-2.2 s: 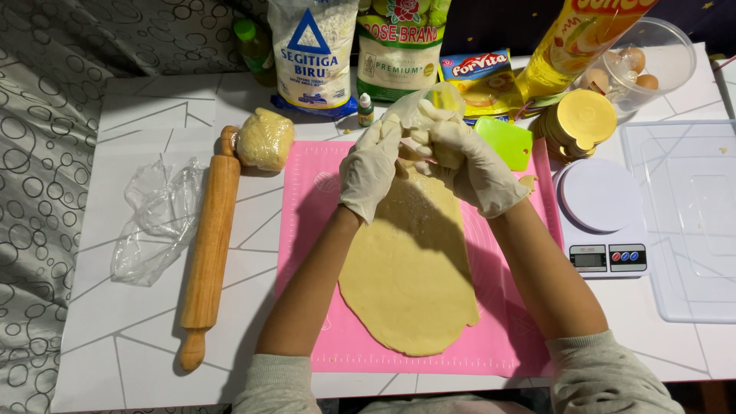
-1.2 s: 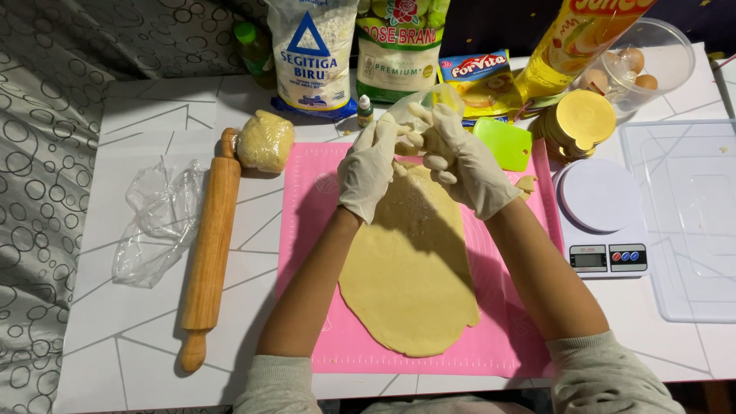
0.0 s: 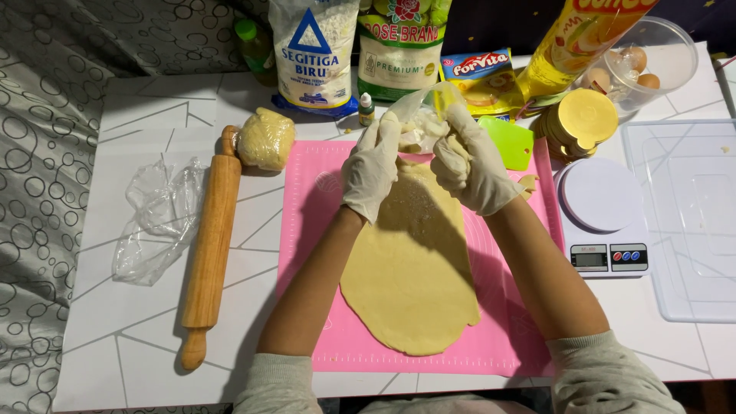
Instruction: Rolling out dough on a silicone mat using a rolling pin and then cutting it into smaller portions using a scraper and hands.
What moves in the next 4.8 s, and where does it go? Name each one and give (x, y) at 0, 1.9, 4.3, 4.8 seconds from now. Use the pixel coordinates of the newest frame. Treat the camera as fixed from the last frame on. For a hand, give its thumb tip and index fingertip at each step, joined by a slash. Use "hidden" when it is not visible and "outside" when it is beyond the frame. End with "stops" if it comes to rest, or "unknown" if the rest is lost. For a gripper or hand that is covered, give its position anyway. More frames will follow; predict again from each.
small lump of dough: (457, 147) hidden (408, 214) (411, 204)
left hand: (384, 110)/(397, 115) (404, 197)/(421, 168) (396, 194)/(385, 159) (401, 194)/(378, 157)
right hand: (446, 107)/(449, 145) (472, 177)/(441, 143) (426, 209)/(403, 174) (448, 225)/(422, 181)

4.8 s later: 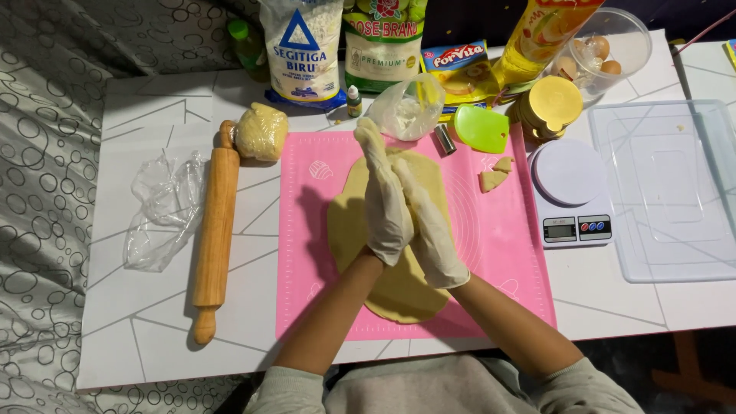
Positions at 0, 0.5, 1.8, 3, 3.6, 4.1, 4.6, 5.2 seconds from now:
small lump of dough: (398, 184) (394, 182) (417, 202) (466, 180) (491, 177) (470, 180) (458, 183) (442, 187)
left hand: (388, 175)/(366, 144) (388, 173)/(375, 163) (383, 185)/(392, 205) (389, 184)/(382, 159) (424, 214)/(407, 177) (436, 223)/(428, 185) (436, 224)/(428, 193) (397, 192)/(390, 157)
right hand: (430, 201)/(407, 164) (402, 199)/(402, 179) (407, 181)/(408, 176) (470, 148)/(445, 154) (503, 144)/(483, 174) (474, 146)/(460, 135) (460, 150)/(449, 136) (428, 167)/(420, 176)

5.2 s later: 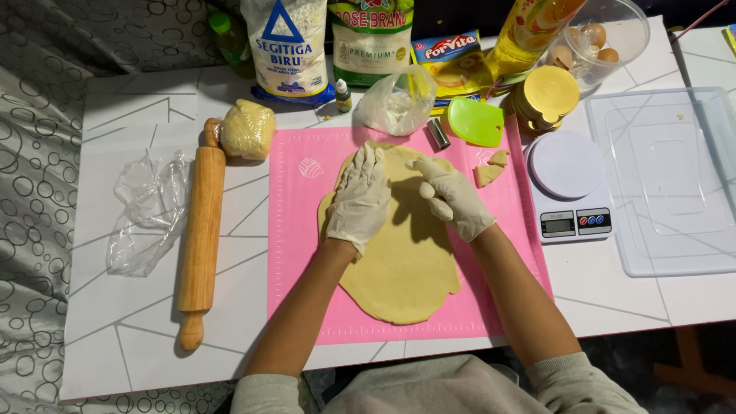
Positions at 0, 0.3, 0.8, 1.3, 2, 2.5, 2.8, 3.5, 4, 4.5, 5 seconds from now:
small lump of dough: (435, 181) (426, 183) (407, 172) (359, 178) (361, 183) (354, 183) (359, 182) (361, 185) (357, 185) (357, 187) (350, 180)
left hand: (389, 187)/(382, 151) (391, 188)/(382, 151) (395, 177)/(396, 159) (345, 153)/(367, 161) (347, 152)/(369, 158) (344, 154)/(367, 170) (355, 155)/(374, 158) (354, 158)/(372, 148) (344, 155)/(369, 173) (347, 158)/(367, 178) (336, 149)/(372, 143)
right hand: (420, 160)/(413, 170) (429, 156)/(411, 164) (397, 177)/(394, 149) (419, 147)/(417, 153) (464, 145)/(425, 149) (475, 139)/(435, 146) (474, 140)/(434, 150) stops

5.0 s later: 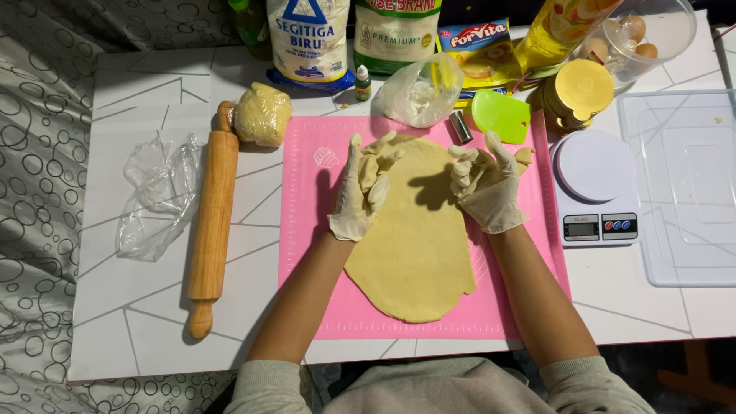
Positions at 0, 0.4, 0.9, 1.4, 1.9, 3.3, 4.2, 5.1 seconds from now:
small lump of dough: (368, 173) (376, 177) (373, 171) (373, 182) (408, 184) (472, 177) (461, 166) (476, 179)
left hand: (355, 140)/(393, 135) (380, 146)/(391, 146) (357, 141)/(383, 138) (356, 140)/(379, 176) (393, 149)/(411, 149) (370, 149)/(388, 187) (373, 151)/(389, 188) (377, 151)/(391, 187)
right hand: (494, 136)/(454, 150) (494, 137)/(454, 151) (494, 137)/(453, 151) (491, 137)/(452, 154) (399, 178)/(400, 170) (460, 149)/(445, 132) (472, 143)/(449, 136) (471, 140)/(471, 172)

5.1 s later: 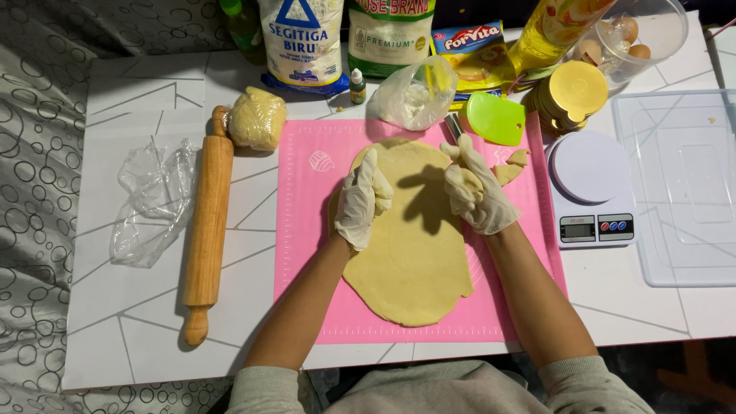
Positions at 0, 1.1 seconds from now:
small lump of dough: (470, 182) (453, 180)
right hand: (465, 143)/(466, 175) (447, 158)/(434, 136)

